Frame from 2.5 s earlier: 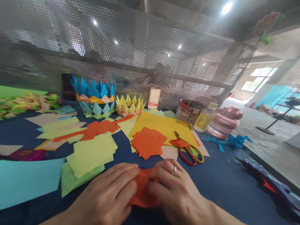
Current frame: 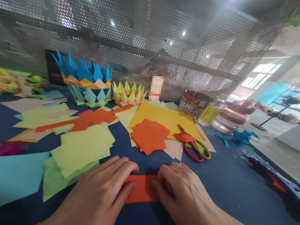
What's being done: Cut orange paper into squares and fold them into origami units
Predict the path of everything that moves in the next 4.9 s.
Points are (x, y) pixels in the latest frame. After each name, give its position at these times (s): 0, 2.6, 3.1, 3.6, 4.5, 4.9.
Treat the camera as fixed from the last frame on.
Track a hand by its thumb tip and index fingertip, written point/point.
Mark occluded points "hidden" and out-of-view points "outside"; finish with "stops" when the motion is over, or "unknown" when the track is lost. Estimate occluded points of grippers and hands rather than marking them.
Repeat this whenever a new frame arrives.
orange origami paper: (142, 189) (140, 189) (139, 189) (142, 190) (145, 205) (140, 189)
right hand: (160, 180)/(167, 191) (158, 199)/(157, 172) (163, 195)/(158, 176) (158, 178)/(155, 170) (167, 178)/(157, 188) (162, 183)/(155, 189)

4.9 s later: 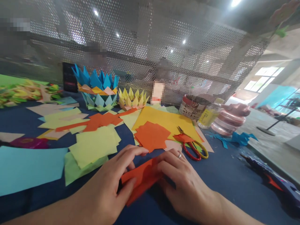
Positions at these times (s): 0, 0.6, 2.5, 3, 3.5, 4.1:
orange origami paper: (142, 179) (143, 186) (138, 180) (139, 178) (144, 181) (140, 182)
left hand: (132, 173)/(147, 152) (130, 173)/(148, 165) unknown
right hand: (162, 176)/(155, 180) (155, 189)/(156, 201) (152, 190)/(149, 186) (148, 198)/(146, 210) (157, 199)/(158, 218) (153, 198)/(143, 209)

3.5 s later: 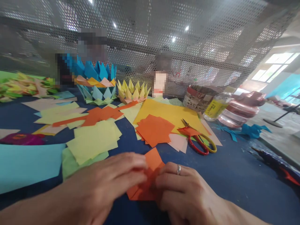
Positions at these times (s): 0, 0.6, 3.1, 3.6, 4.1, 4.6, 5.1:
orange origami paper: (148, 179) (144, 180) (146, 177) (144, 177) (147, 182) (152, 194) (144, 195)
left hand: (114, 184)/(145, 178) (129, 191)/(127, 208) unknown
right hand: (163, 198)/(165, 219) (158, 198)/(148, 208) (173, 161)/(157, 152) (165, 167)/(150, 160) (163, 182)/(151, 172) (157, 192)/(158, 198) (167, 178)/(161, 192)

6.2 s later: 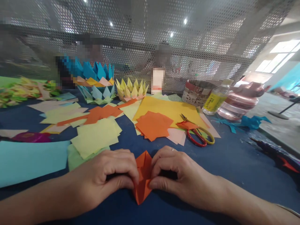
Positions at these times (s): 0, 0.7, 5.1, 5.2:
left hand: (134, 176)/(138, 190) (135, 174)/(135, 183) unknown
right hand: (149, 184)/(154, 187) (145, 181)/(155, 182) (159, 172)/(139, 177) (160, 164)/(144, 161)

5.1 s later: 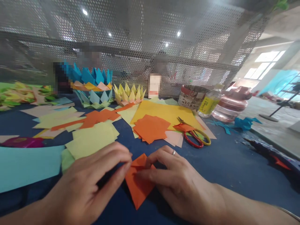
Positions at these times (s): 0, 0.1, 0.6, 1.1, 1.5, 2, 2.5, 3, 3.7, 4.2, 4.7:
orange origami paper: (140, 180) (141, 180) (140, 179) (144, 179) (144, 179) (141, 176) (142, 178) (144, 172) (144, 168) (146, 180) (145, 178)
right hand: (158, 173)/(138, 180) (158, 165)/(143, 163) (153, 162)/(155, 158) (163, 159)/(153, 154) (156, 166)/(154, 169) (149, 187)/(157, 187) (148, 196)/(154, 180) (157, 177)/(149, 179) (161, 170)/(155, 179) (156, 183)/(153, 196) (155, 188)/(156, 197)

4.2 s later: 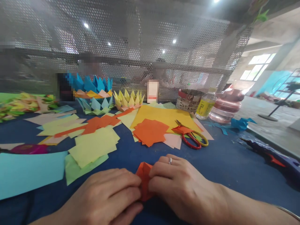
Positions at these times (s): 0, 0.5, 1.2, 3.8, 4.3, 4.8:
left hand: (138, 196)/(144, 197) (133, 191)/(138, 198) (135, 198)/(142, 201) unknown
right hand: (155, 183)/(152, 196) (154, 188)/(155, 197) (164, 188)/(167, 199) (160, 179)/(160, 168) (166, 173)/(160, 162) (162, 168)/(153, 169)

